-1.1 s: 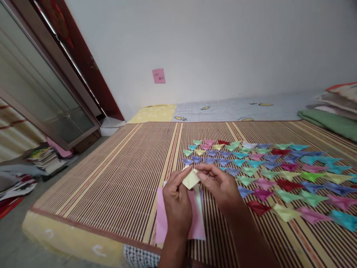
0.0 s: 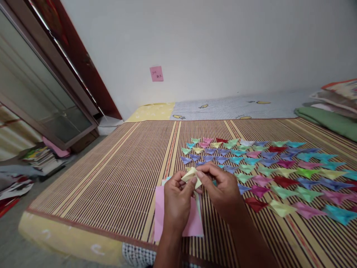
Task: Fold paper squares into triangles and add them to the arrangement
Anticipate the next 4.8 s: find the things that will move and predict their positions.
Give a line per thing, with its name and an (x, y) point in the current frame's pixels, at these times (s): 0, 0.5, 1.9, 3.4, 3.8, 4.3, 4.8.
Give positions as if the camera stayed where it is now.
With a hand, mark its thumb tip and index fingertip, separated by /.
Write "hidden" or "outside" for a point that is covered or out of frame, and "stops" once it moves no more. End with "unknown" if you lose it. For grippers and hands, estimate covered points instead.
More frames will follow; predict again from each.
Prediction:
pale yellow folded paper: (192, 176) (200, 185) (197, 188) (187, 180) stops
left hand: (200, 176)/(194, 181) (200, 178)/(203, 190) (202, 181)/(201, 194) (185, 181)/(187, 170) (190, 186)/(188, 170) (192, 187)/(189, 171) (190, 184)/(189, 171)
right hand: (198, 172)/(194, 175) (199, 171)/(198, 179) (198, 176)/(199, 186) (196, 178)/(190, 177) stops

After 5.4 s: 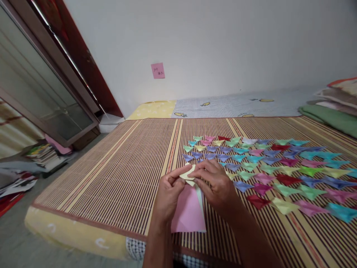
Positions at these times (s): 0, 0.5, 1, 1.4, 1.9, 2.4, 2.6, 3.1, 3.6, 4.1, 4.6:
pale yellow folded paper: (188, 175) (193, 180) (190, 180) (192, 180) (191, 177) (192, 185) (192, 183) (193, 183) (193, 179) (191, 176) (189, 176)
left hand: (189, 178)/(190, 166) (192, 172)/(197, 167) (185, 169)/(191, 165) (192, 172)/(194, 169) (184, 168)/(186, 162) (189, 174)/(189, 178) (188, 173)/(189, 179) (191, 173)/(191, 177) (189, 172)/(189, 175) (187, 170)/(188, 173) (184, 170)/(186, 174)
right hand: (196, 175)/(188, 179) (194, 172)/(193, 179) (194, 174)/(189, 177) (193, 173)/(193, 178) (195, 171)/(197, 178) (192, 175)/(196, 182) (192, 174)/(196, 181) (193, 173)/(197, 181) (194, 171)/(194, 175) (197, 168)/(193, 172) (193, 172)/(196, 175)

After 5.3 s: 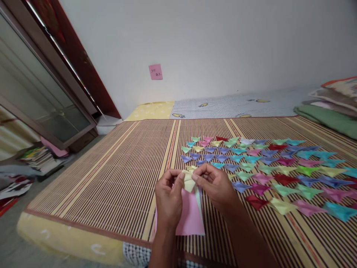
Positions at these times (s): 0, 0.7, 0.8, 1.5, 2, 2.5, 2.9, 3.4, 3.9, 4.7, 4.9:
pale yellow folded paper: (189, 182) (191, 185) (193, 190) (195, 184) (197, 189) (196, 192) (187, 169) (195, 172) (192, 174) stops
left hand: (184, 172)/(185, 176) (188, 174)/(188, 177) (190, 176)/(190, 177) (195, 176)/(193, 188) (200, 183)/(195, 190) (194, 182)/(191, 192) (181, 170)/(179, 173) (196, 174)/(190, 168) (190, 172)/(191, 174) (188, 178)/(191, 173) (182, 178)/(190, 173)
right hand: (192, 175)/(195, 178) (191, 175)/(191, 174) (190, 176)/(192, 178) (194, 171)/(196, 176) (194, 175)/(195, 183) (194, 179)/(198, 189) (192, 176)/(192, 172) (199, 169)/(201, 175) (198, 171)/(196, 173) (200, 173)/(195, 174) (198, 174)/(193, 172)

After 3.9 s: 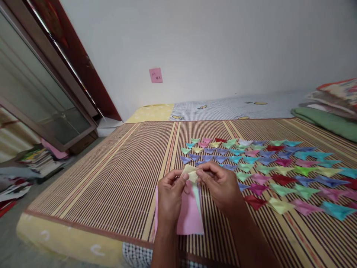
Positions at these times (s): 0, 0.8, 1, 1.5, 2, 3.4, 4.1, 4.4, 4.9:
left hand: (189, 172)/(190, 174) (187, 178)/(190, 172) (181, 177)/(189, 173) (182, 171)/(179, 169) (182, 171)/(182, 171) (185, 175)/(186, 180) (178, 172)/(179, 177) (179, 172)/(181, 178) (183, 173)/(185, 178)
right hand: (197, 170)/(195, 172) (199, 172)/(194, 173) (197, 173)/(192, 172) (193, 176)/(189, 174) (191, 179)/(183, 177) (189, 174)/(190, 168) (193, 175)/(196, 176) (193, 174)/(196, 177) (191, 175)/(190, 172)

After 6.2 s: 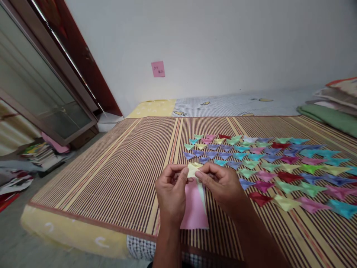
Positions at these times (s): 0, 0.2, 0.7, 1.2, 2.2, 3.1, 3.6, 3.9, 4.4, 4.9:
pale yellow folded paper: (193, 170) (191, 169) (197, 173) (200, 173) (199, 170) (185, 174) (191, 173) (193, 168) (189, 172) (191, 169)
left hand: (189, 167)/(188, 168) (184, 166)/(183, 166) (194, 169)/(191, 169) (206, 173)/(206, 189) (193, 170)/(193, 184) (183, 166)/(180, 171) (187, 165)/(185, 170) (190, 168)/(191, 173) (190, 172)/(186, 171) (190, 173)/(189, 170)
right hand: (196, 172)/(198, 181) (197, 170)/(198, 180) (197, 168)/(197, 174) (202, 163)/(204, 173) (193, 175)/(199, 178) (201, 164)/(201, 174) (192, 174)/(192, 175) (197, 170)/(196, 175) (196, 171)/(188, 172) (200, 170)/(195, 171)

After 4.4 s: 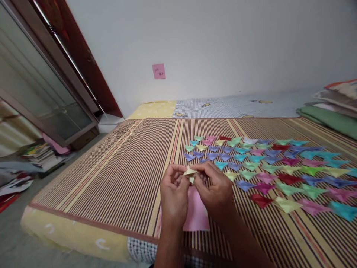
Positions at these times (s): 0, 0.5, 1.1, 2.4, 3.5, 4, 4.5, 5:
left hand: (191, 173)/(187, 173) (191, 175)/(190, 171) (190, 178)/(194, 171) (186, 174)/(187, 170) (186, 172)/(183, 172) (186, 173)/(182, 173) (187, 171)/(178, 165) (187, 172)/(189, 177)
right hand: (197, 173)/(189, 173) (201, 171)/(196, 173) (198, 168)/(198, 166) (195, 173)/(193, 172) (190, 172)/(189, 177) (187, 171)/(191, 174) (188, 171)/(193, 175) (189, 172)/(192, 178)

